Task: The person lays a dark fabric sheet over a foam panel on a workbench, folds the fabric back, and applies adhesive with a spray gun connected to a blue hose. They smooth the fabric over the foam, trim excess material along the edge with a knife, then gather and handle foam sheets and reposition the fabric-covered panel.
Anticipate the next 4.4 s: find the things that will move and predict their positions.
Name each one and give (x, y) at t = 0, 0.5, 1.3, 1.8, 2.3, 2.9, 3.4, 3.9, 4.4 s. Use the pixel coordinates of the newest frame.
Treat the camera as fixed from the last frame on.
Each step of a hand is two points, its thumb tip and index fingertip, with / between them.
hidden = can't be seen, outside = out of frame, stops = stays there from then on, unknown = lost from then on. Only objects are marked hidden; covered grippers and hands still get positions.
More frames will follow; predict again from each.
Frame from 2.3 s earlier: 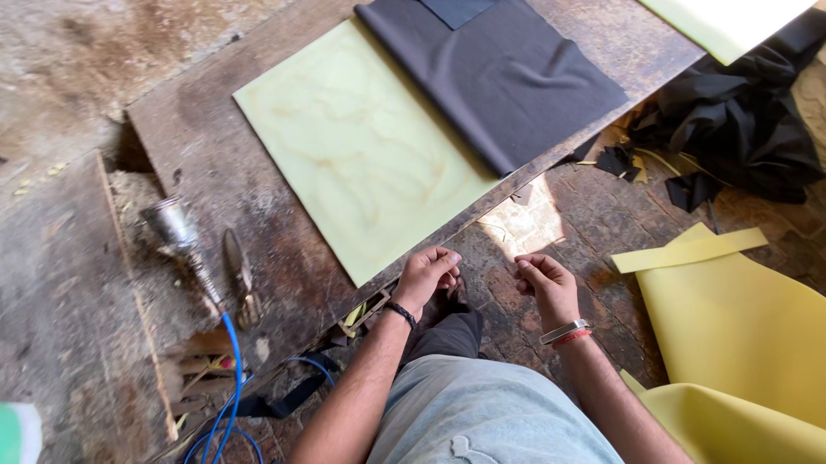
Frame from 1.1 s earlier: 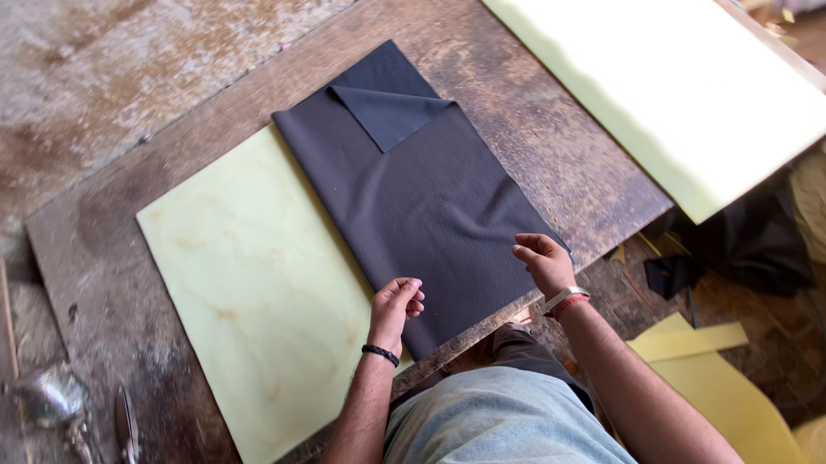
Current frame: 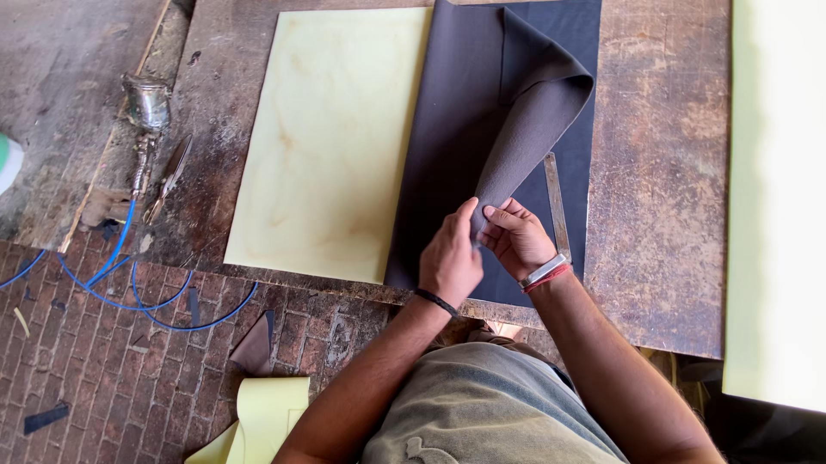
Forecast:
dark fabric sheet: (497, 148) (473, 144) (445, 181) (429, 199) (430, 200) (498, 198) (494, 185) (474, 188) (481, 195)
left hand: (477, 247)/(471, 199) (335, 224)/(336, 205) (223, 245)/(220, 237) (251, 258)/(243, 253) (278, 245)/(266, 223) (325, 238)/(310, 207) (330, 249)/(324, 219) (347, 205)/(348, 174) (324, 159)/(309, 141)
right hand: (493, 209)/(493, 206) (468, 146)/(460, 156) (368, 214)/(374, 191) (281, 206)/(285, 178) (253, 218)/(255, 185) (372, 259)/(370, 251) (395, 160)/(399, 133) (325, 61)/(313, 43) (301, 112)/(296, 97)

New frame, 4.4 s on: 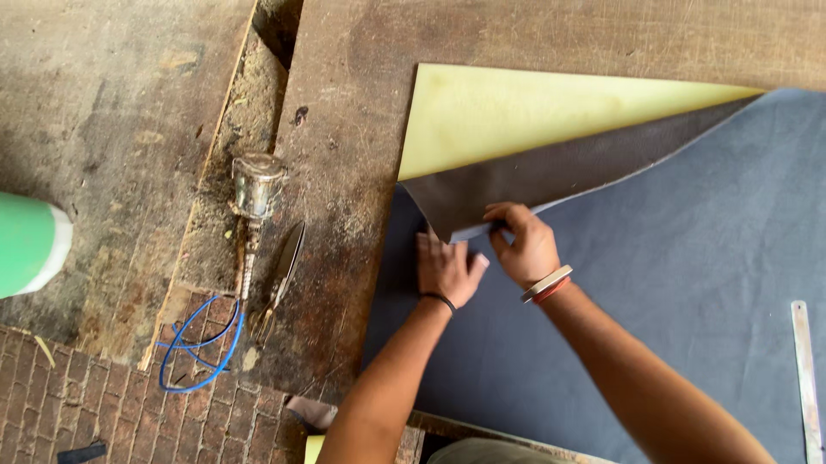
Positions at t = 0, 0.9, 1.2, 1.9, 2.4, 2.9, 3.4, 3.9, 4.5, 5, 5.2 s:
dark fabric sheet: (619, 271) (594, 238) (593, 251) stops
left hand: (481, 260)/(455, 230) (503, 131)/(499, 88) (467, 100)/(462, 59) (513, 108)/(528, 73) (535, 110)/(531, 74) (564, 277)/(567, 237) (549, 425)/(556, 385) (412, 357)/(390, 325) (446, 369)/(429, 331) (476, 297)/(465, 255) (477, 244)/(466, 201)
right hand: (494, 231)/(490, 213) (527, 129)/(555, 90) (528, 112)/(558, 72) (515, 113)/(534, 67) (617, 103)/(649, 66) (568, 272)/(577, 237) (554, 414)/(568, 379) (551, 411)/(567, 375) (519, 392)/(537, 353) (498, 304)/(516, 265) (502, 258)/(524, 217)

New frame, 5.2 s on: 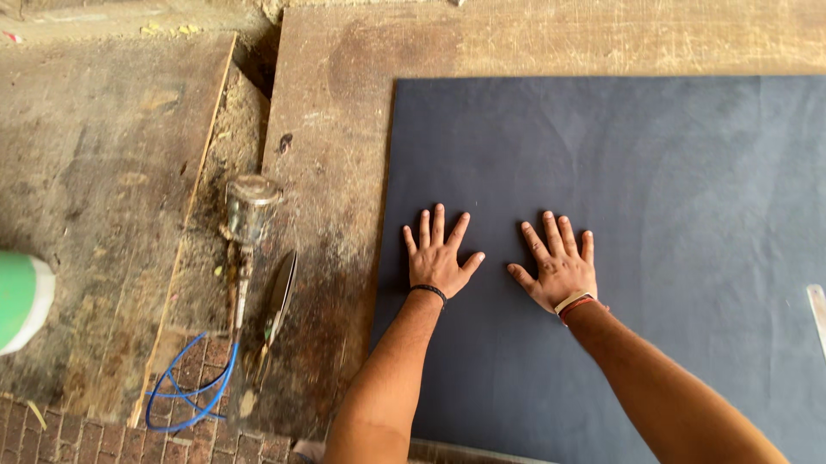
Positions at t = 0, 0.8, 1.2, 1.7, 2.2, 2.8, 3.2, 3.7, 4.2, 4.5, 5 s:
long flat metal knife blade: (820, 320) (820, 320) (820, 320) (820, 320) (820, 320) (754, 352) (590, 372) (499, 425) (468, 434) (495, 442) (495, 450)
left hand: (481, 254)/(465, 212) (469, 118)/(450, 82) (549, 203)/(537, 161) (599, 369)/(599, 322) (614, 456)/(607, 407) outside/(552, 428) outside (395, 439)/(391, 425) (409, 405)/(415, 393) stops
right hand: (509, 266)/(526, 222) (542, 116)/(574, 73) (583, 175)/(612, 136) (603, 366)/(624, 327) (631, 442)/(637, 404) (746, 425)/(759, 391) (635, 440)/(629, 413) (550, 446)/(543, 439) (503, 443)/(500, 438) (534, 457)/(530, 451) (538, 458)/(524, 449)

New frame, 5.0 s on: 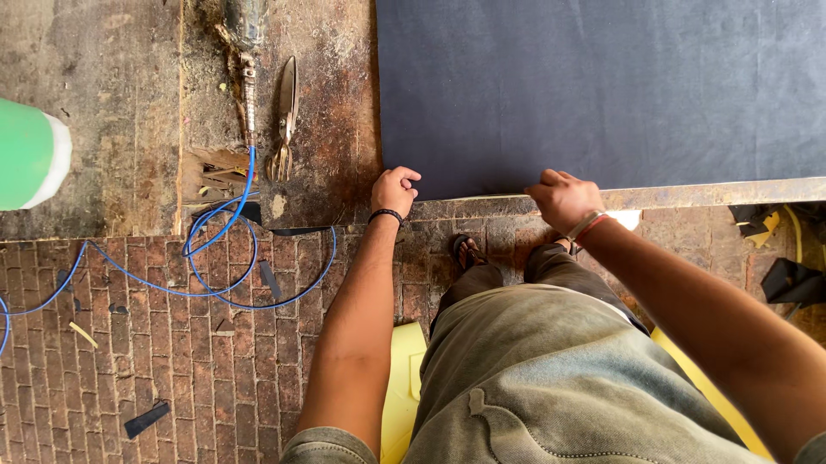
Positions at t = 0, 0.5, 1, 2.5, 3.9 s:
long flat metal knife blade: (497, 197) (531, 197) (583, 195) (740, 177) outside
thin pale foam strip: hidden hidden (469, 203) (572, 232) outside
left hand: (415, 192)/(419, 176) (415, 194)/(418, 178) (414, 195)/(417, 178) (579, 230)/(579, 223) outside
right hand: (536, 189)/(523, 189) (566, 194)/(560, 193) (620, 192)/(607, 189) (717, 252)/(730, 243) outside

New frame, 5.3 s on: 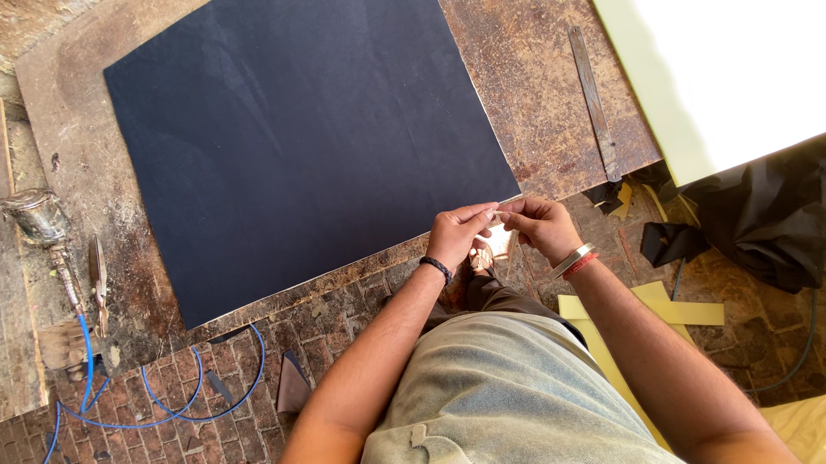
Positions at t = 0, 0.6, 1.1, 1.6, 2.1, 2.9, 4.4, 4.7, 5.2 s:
thin pale foam strip: (498, 214) (503, 224) (494, 230) (485, 236) (497, 248) (481, 224) (496, 219) (514, 233) (507, 210)
left hand: (488, 214)/(494, 206) (502, 225)/(493, 225) (500, 233)/(485, 228) (506, 246)/(480, 226) (485, 218)/(488, 210) (471, 212)/(477, 212) (500, 248)/(494, 217) (494, 219)/(488, 208) (490, 221)/(490, 221)
right hand: (506, 217)/(501, 214) (512, 227)/(506, 224) (508, 231)/(495, 228) (495, 235)/(481, 233) (500, 215)/(492, 215) (488, 232)/(483, 223) (492, 232)/(486, 234) (506, 211)/(497, 210) (502, 216)/(505, 205)

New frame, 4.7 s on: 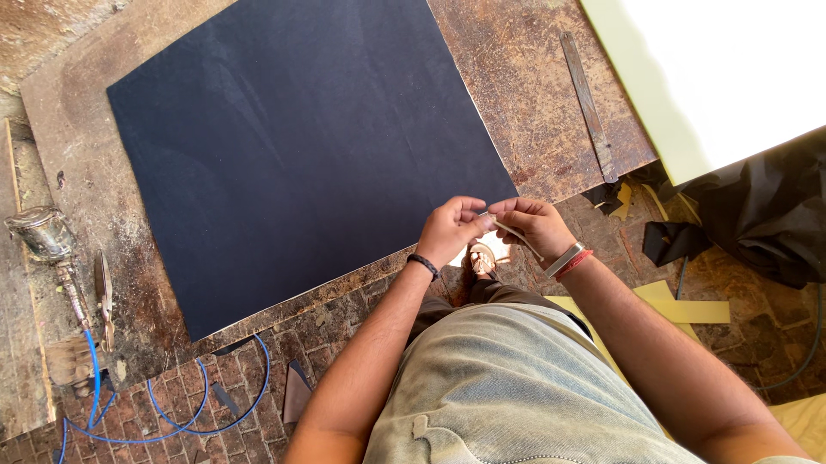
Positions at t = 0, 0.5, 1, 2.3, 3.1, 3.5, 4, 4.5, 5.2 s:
thin pale foam strip: (511, 233) (503, 211) (482, 227) (436, 260) (440, 255) (434, 249) (435, 257) (434, 268) (444, 258)
left hand: (490, 220)/(485, 209) (487, 222)/(487, 222) (479, 224)/(476, 222) (442, 269)/(436, 255) (433, 262)/(441, 248) (424, 246)/(432, 239) (430, 256)/(428, 252) (448, 277)/(430, 259) (442, 266)/(450, 245)
right hand: (502, 212)/(494, 211) (499, 216)/(501, 206) (492, 235)/(488, 234) (435, 267)/(440, 259) (443, 259)/(443, 258) (436, 260)/(437, 253) (439, 263)/(434, 256) (447, 286)/(427, 266) (457, 258)/(446, 251)

